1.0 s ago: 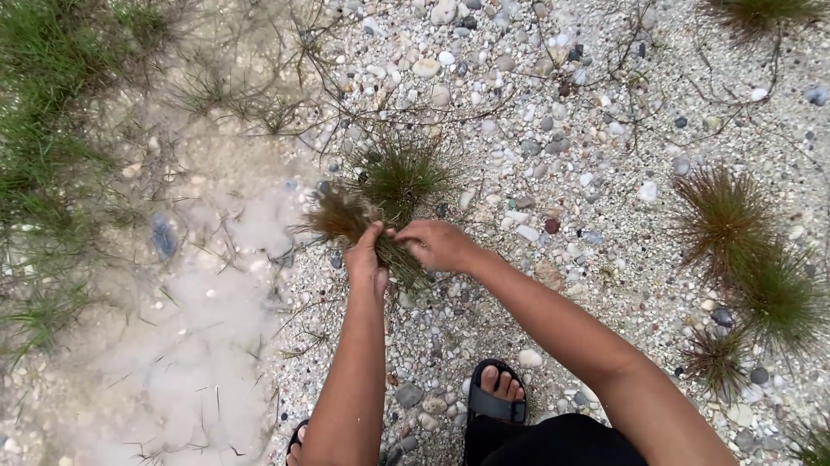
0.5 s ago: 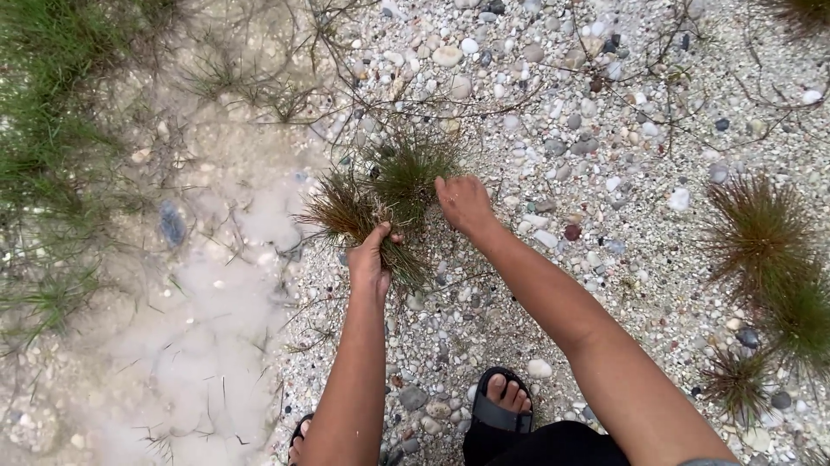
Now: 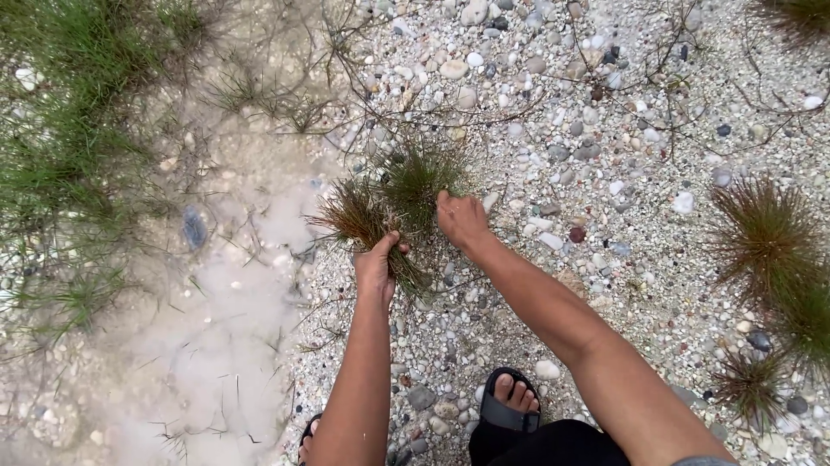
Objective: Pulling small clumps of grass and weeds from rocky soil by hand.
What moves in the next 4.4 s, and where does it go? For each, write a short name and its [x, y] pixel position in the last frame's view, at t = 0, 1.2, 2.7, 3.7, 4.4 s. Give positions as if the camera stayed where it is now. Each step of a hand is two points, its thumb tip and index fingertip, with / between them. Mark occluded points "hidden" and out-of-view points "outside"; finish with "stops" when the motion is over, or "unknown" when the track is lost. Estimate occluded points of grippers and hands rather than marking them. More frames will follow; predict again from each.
bunch of reddish-green grass: [371, 230] [379, 226] [393, 228] [368, 233] [376, 224]
left hand: [395, 242]/[388, 241] [399, 233]/[386, 233] [420, 232]/[419, 231] [396, 237]/[394, 238] [404, 232]/[401, 231]
right hand: [449, 216]/[448, 219] [448, 215]/[451, 218] [479, 209]/[475, 213] [449, 197]/[453, 201] [476, 186]/[469, 197]

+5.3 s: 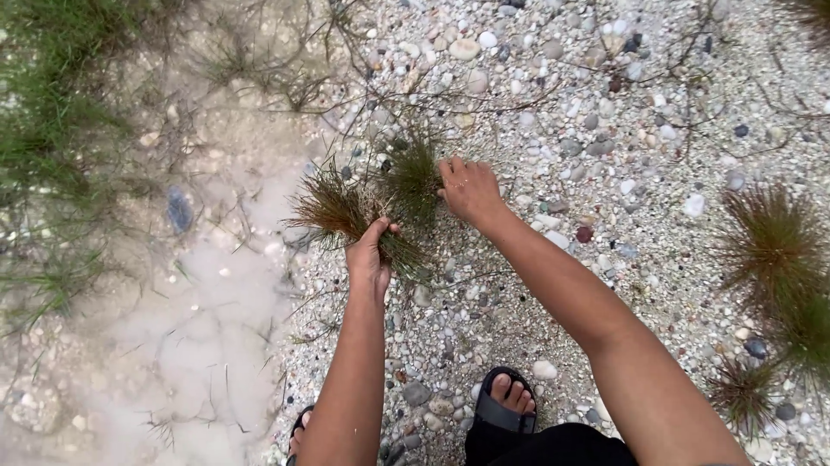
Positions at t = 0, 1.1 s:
bunch of reddish-green grass: [357, 221] [374, 220]
small grass tuft: [434, 171] [465, 187]
left hand: [387, 222]/[384, 220] [410, 227]/[409, 233]
right hand: [440, 192]/[446, 171] [472, 194]/[476, 208]

